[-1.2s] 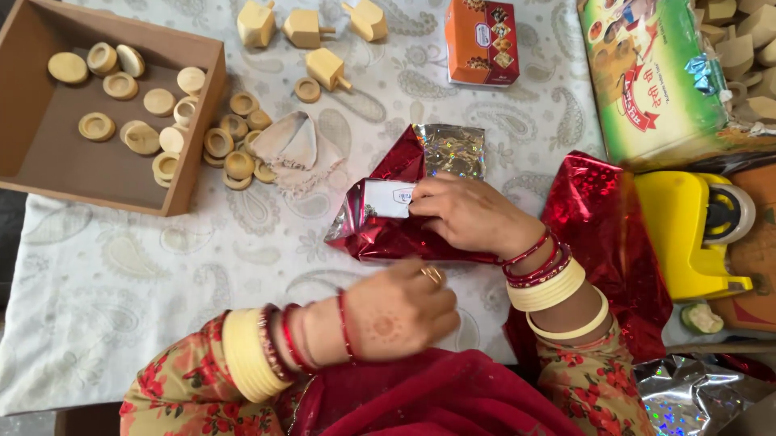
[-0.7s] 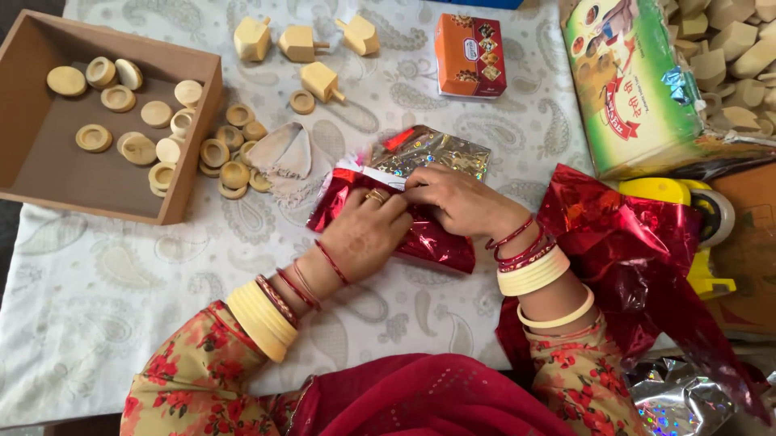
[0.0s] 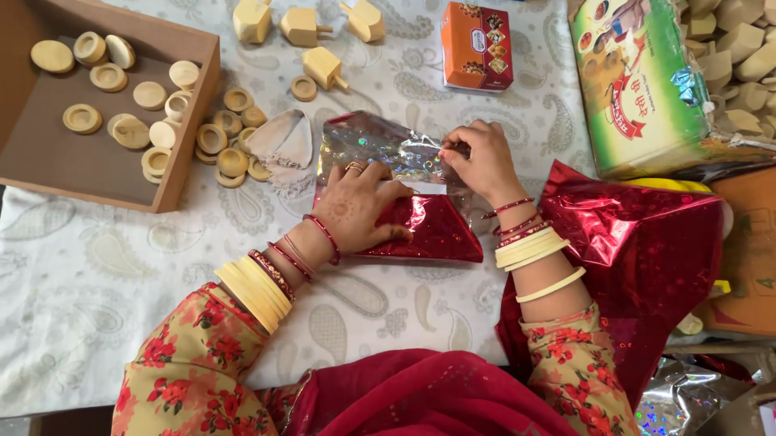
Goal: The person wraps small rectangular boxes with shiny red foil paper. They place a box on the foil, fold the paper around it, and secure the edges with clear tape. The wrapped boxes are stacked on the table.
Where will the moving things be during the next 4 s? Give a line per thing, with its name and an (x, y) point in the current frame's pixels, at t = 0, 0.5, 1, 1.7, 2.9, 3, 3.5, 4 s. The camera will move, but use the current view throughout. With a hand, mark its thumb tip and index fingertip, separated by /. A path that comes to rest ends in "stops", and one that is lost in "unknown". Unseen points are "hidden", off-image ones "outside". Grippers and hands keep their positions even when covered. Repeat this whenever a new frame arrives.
red foil wrapping piece with silver backing: (403, 200) (408, 213) (408, 215) (412, 217) (411, 196) (413, 195) (420, 183) (427, 186)
left hand: (407, 237)/(407, 192) (400, 207)/(408, 195) (394, 198)/(402, 190) (392, 199)/(401, 195) (410, 245)/(407, 222) (409, 239)/(409, 219) (409, 221)/(407, 207) (418, 224)/(431, 194)
right hand: (442, 155)/(448, 142) (434, 183)/(432, 163) (439, 216)/(436, 197) (433, 274)/(431, 243) (458, 227)/(442, 200) (451, 235)/(435, 211) (451, 219)/(440, 207) (486, 227)/(477, 184)

